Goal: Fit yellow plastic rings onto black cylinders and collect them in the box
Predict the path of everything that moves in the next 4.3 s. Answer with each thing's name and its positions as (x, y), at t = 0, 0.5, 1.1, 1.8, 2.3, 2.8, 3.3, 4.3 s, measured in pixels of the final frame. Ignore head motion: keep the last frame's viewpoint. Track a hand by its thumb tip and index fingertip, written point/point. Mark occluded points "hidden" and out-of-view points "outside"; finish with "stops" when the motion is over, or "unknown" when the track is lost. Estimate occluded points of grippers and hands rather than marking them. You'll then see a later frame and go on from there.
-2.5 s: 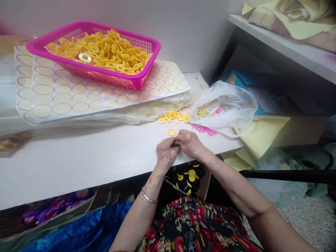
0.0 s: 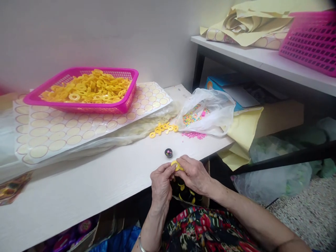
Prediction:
black cylinder with yellow base: (169, 153) (169, 154) (169, 155) (169, 155) (191, 172) (217, 183) (209, 179) hidden
yellow plastic ring: (176, 165) (168, 152) (169, 153) (169, 153) (191, 168) (196, 175) (202, 181) hidden
left hand: (176, 165)/(174, 165) (160, 154)/(160, 154) (167, 148)/(168, 149) (169, 151)/(169, 148) (194, 175)/(190, 162) (216, 188)/(219, 180) (215, 185)/(213, 176) (137, 134)/(134, 133)
right hand: (179, 171)/(177, 171) (168, 156)/(169, 155) (166, 147)/(167, 151) (166, 146)/(167, 151) (209, 175)/(195, 161) (219, 198)/(208, 171) (216, 193)/(204, 165) (201, 174)/(201, 174)

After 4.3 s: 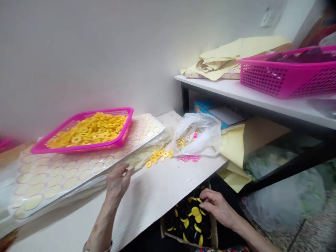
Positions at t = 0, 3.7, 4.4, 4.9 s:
pink basket of black cylinders: (290, 71) outside outside outside
left hand: (134, 168)/(132, 167) outside/(189, 246) outside (159, 246)/(142, 228)
right hand: (203, 203)/(202, 202) outside outside (223, 233)/(208, 219)

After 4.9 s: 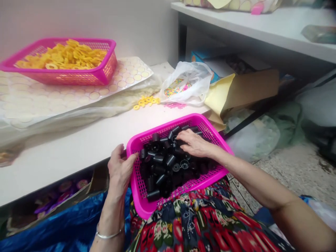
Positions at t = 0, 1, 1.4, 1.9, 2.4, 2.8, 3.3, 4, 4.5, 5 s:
left hand: (136, 153)/(124, 145) (159, 154)/(160, 147) (152, 154)/(157, 146) (153, 149)/(154, 141) (151, 162)/(155, 161) (159, 181)/(145, 183) (153, 162)/(152, 149) (167, 171)/(172, 165) (172, 170)/(180, 168) (199, 163)/(197, 160)
right hand: (185, 148)/(176, 141) (186, 140)/(181, 141) (182, 149)/(179, 150) (175, 144)/(174, 146) (169, 146)/(168, 145) (162, 171)/(161, 167) (179, 152)/(172, 145) (197, 142)/(193, 140) (211, 153)/(204, 155) (222, 159)/(213, 153)

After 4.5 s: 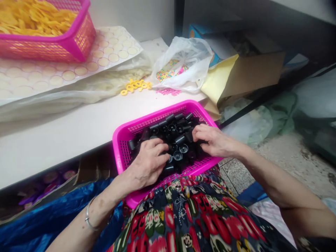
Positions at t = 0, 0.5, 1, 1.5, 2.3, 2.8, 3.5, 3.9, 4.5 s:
black plastic cylinder: hidden hidden hidden hidden hidden (196, 139) (192, 135) (191, 131) (178, 120)
black plastic cylinder: hidden hidden hidden hidden hidden (199, 137) (197, 135) (197, 132) (199, 123)
left hand: (162, 163)/(171, 161) (192, 154)/(190, 151) (160, 153)/(172, 148) (175, 167)/(178, 156) (183, 153)/(184, 154) (199, 153)/(198, 131) (197, 147)/(192, 134) (196, 142)/(192, 128) (181, 130)/(178, 119)
right hand: (204, 145)/(197, 147) (215, 150)/(207, 145) (205, 151)/(204, 148) (205, 139)/(200, 135) (204, 150)/(201, 146) (201, 144)/(197, 133) (196, 143)/(192, 131) (198, 136)/(194, 127) (203, 127)/(200, 117)

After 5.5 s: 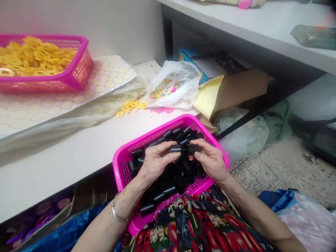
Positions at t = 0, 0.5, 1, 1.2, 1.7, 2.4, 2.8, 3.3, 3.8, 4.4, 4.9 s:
black plastic cylinder: (176, 149) (138, 137) (114, 129) (113, 131) stops
left hand: (179, 156)/(178, 145) (179, 159)/(180, 146) (120, 133)/(114, 127) (121, 135)/(117, 130) (143, 165)/(149, 162) (151, 164)/(150, 151) (148, 161)/(153, 153) (144, 169)/(145, 161) (152, 211)/(156, 208) (155, 203)/(160, 192) (172, 177)/(175, 176)
right hand: (195, 154)/(193, 142) (178, 168)/(177, 151) (187, 140)/(184, 140) (192, 144)/(192, 142) (174, 163)/(170, 159) (187, 152)/(185, 143) (178, 162)/(173, 152) (187, 169)/(180, 156) (178, 167)/(168, 164) (186, 153)/(180, 137) (184, 161)/(179, 137)

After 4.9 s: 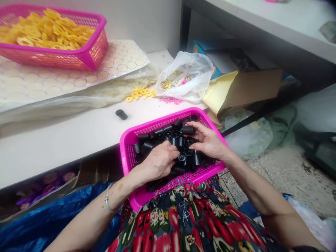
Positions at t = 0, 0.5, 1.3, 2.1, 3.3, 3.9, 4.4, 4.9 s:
pink basket of black cylinders: (171, 154) (171, 154) (171, 154) (180, 153) (180, 159) (180, 160) (183, 164) (188, 164)
left hand: (175, 163)/(178, 163) (178, 160)/(176, 163) (168, 164)/(168, 169) (142, 177)/(142, 170) (144, 178)/(143, 172) (141, 181)/(139, 176) (138, 187)/(139, 181) (143, 179)/(143, 174)
right hand: (190, 148)/(187, 125) (199, 142)/(195, 137) (204, 148)/(201, 133) (181, 174)/(175, 177) (178, 176)/(179, 176) (181, 175)/(179, 174) (187, 172)/(179, 172) (160, 167)/(157, 162)

